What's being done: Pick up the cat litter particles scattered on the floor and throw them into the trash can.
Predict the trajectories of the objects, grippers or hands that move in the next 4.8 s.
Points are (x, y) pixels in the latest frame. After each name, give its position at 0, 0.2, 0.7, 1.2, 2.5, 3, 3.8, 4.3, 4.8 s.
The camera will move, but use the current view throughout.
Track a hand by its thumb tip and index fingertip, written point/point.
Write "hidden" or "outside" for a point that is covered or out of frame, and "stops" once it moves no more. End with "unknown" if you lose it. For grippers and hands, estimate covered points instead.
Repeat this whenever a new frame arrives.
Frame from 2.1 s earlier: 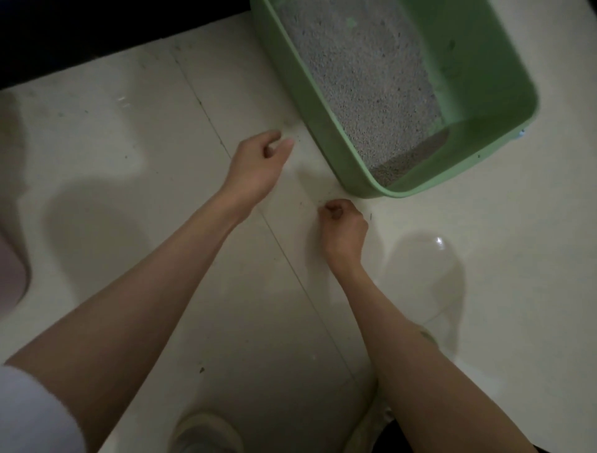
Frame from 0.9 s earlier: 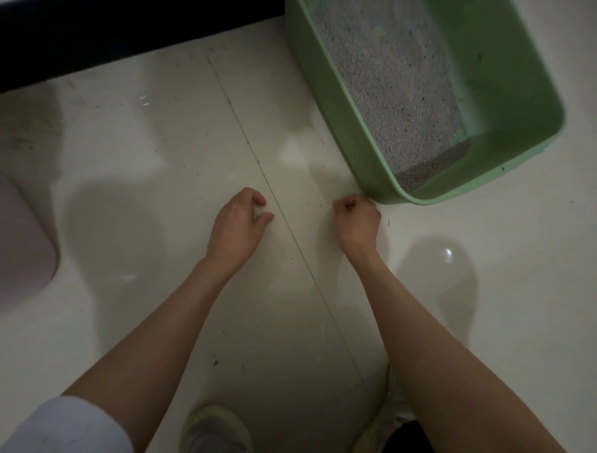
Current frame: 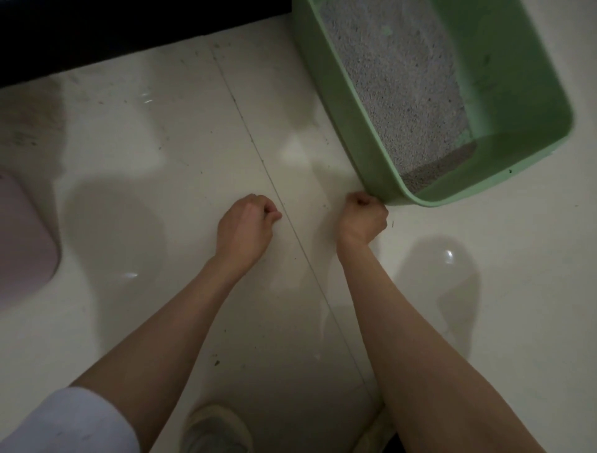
gray cat litter particles: hidden hidden (297, 216) hidden hidden (215, 113) hidden hidden hidden
left hand: (275, 206)/(271, 208) (269, 205)/(266, 207) (201, 220)/(211, 210) (202, 166)/(196, 163) (152, 140)/(152, 145) (111, 114)/(114, 101) (123, 112)/(135, 108) (124, 108)/(121, 103) (121, 109)/(121, 102)
right hand: (357, 198)/(354, 195) (355, 197)/(346, 198) (290, 201)/(284, 199) (263, 175)/(258, 178) (210, 128)/(219, 134) (204, 102)/(198, 94) (151, 64)/(149, 72) (194, 52)/(193, 51) (192, 59)/(192, 65)

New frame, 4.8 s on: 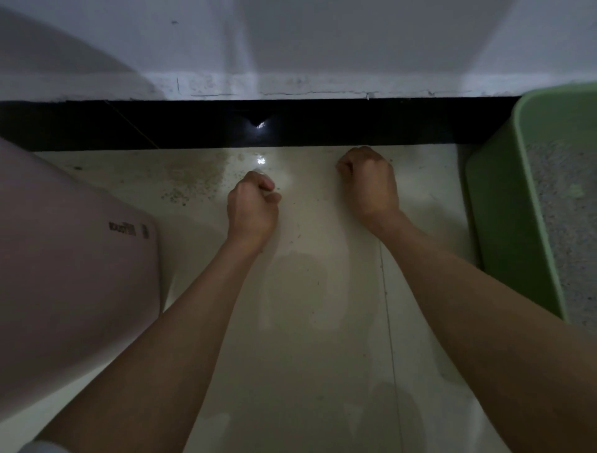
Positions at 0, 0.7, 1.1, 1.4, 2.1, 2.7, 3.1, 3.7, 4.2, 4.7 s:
gray cat litter particles: hidden hidden hidden hidden hidden (415, 205) (379, 304) hidden hidden hidden
left hand: (266, 192)/(269, 185) (273, 181)/(277, 189) (274, 184)/(279, 192) (275, 184)/(278, 190) (275, 181)/(274, 188) (269, 187)/(273, 193) (253, 241)/(268, 248) (264, 243)/(261, 245) stops
right hand: (349, 165)/(345, 167) (435, 174)/(429, 168) (426, 163)/(417, 168) (421, 154)/(424, 154) (402, 160)/(392, 159) (418, 194)/(413, 189) (370, 284)/(363, 290) (433, 184)/(451, 157) (430, 197)/(457, 160) (433, 188)/(429, 194)

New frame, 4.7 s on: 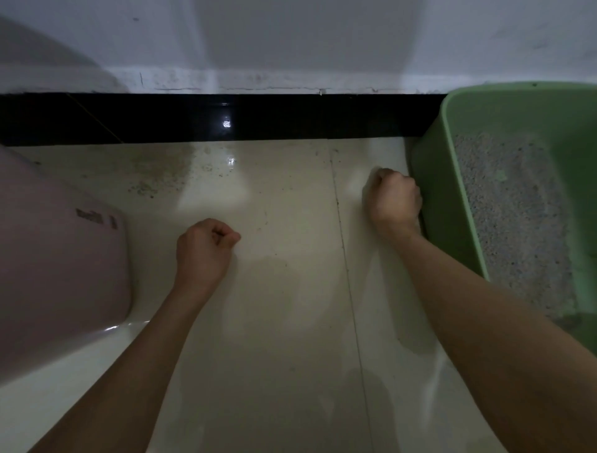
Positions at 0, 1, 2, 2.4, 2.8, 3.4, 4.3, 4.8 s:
gray cat litter particles: hidden (397, 407) hidden hidden (389, 363) hidden hidden (380, 423)
left hand: (233, 231)/(231, 232) (297, 361)/(300, 360) (277, 371)/(297, 375) (270, 344)/(281, 349) (287, 285)/(278, 276) (281, 285)/(275, 284) (285, 290)/(280, 289) (283, 369)/(286, 373)
right hand: (384, 175)/(382, 181) (391, 391)/(394, 397) (411, 330)/(414, 325) (378, 343)/(395, 358) (380, 345)/(384, 358) (419, 300)/(429, 272) (409, 326)/(404, 328) (375, 397)/(369, 405)

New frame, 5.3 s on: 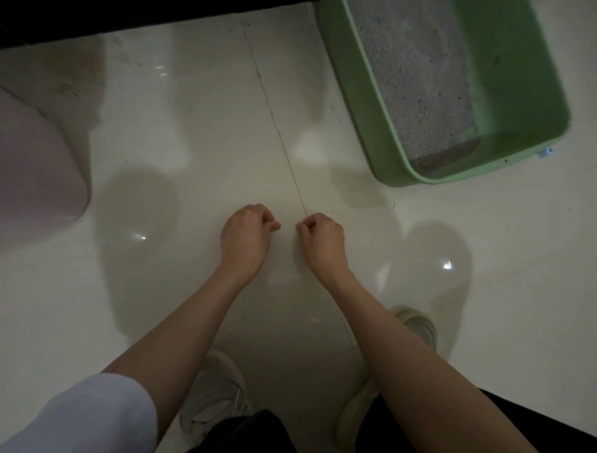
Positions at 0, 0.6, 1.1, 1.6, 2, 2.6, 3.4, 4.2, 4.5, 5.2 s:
gray cat litter particles: (333, 232) (346, 227) hidden hidden hidden hidden hidden (261, 251) (153, 90) hidden
left hand: (276, 218)/(270, 218) (262, 212)/(264, 209) (268, 226)/(263, 222) (272, 224)/(269, 226) (281, 256)/(273, 248) (264, 244)/(265, 246) (191, 282)/(203, 282) (170, 252)/(185, 257) outside/(35, 161) unknown
right hand: (302, 222)/(303, 226) (340, 218)/(335, 213) (332, 208)/(333, 212) (354, 212)/(355, 209) (336, 224)/(338, 226) (343, 241)/(335, 254) (261, 292)/(267, 290) (257, 228)/(245, 232) (120, 49)/(82, 48) unknown

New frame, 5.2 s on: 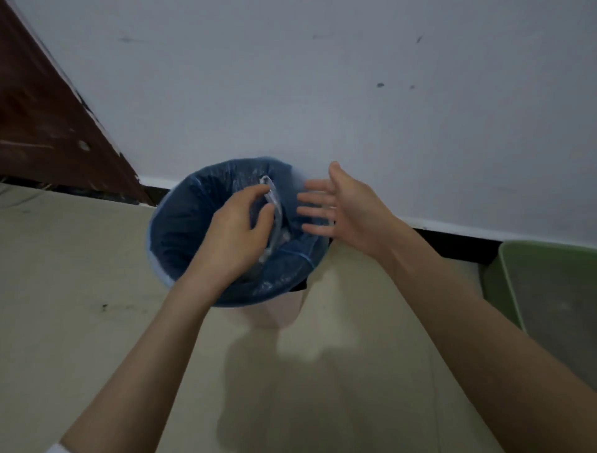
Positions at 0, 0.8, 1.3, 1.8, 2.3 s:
left hand: (270, 198)/(270, 180) (328, 309)/(324, 302) (326, 304)/(320, 305) (390, 315)/(388, 315) (315, 234)/(306, 220)
right hand: (329, 165)/(300, 187) (368, 377)/(375, 330) (368, 378)/(375, 329) (370, 377)/(375, 327) (373, 382)/(377, 338)

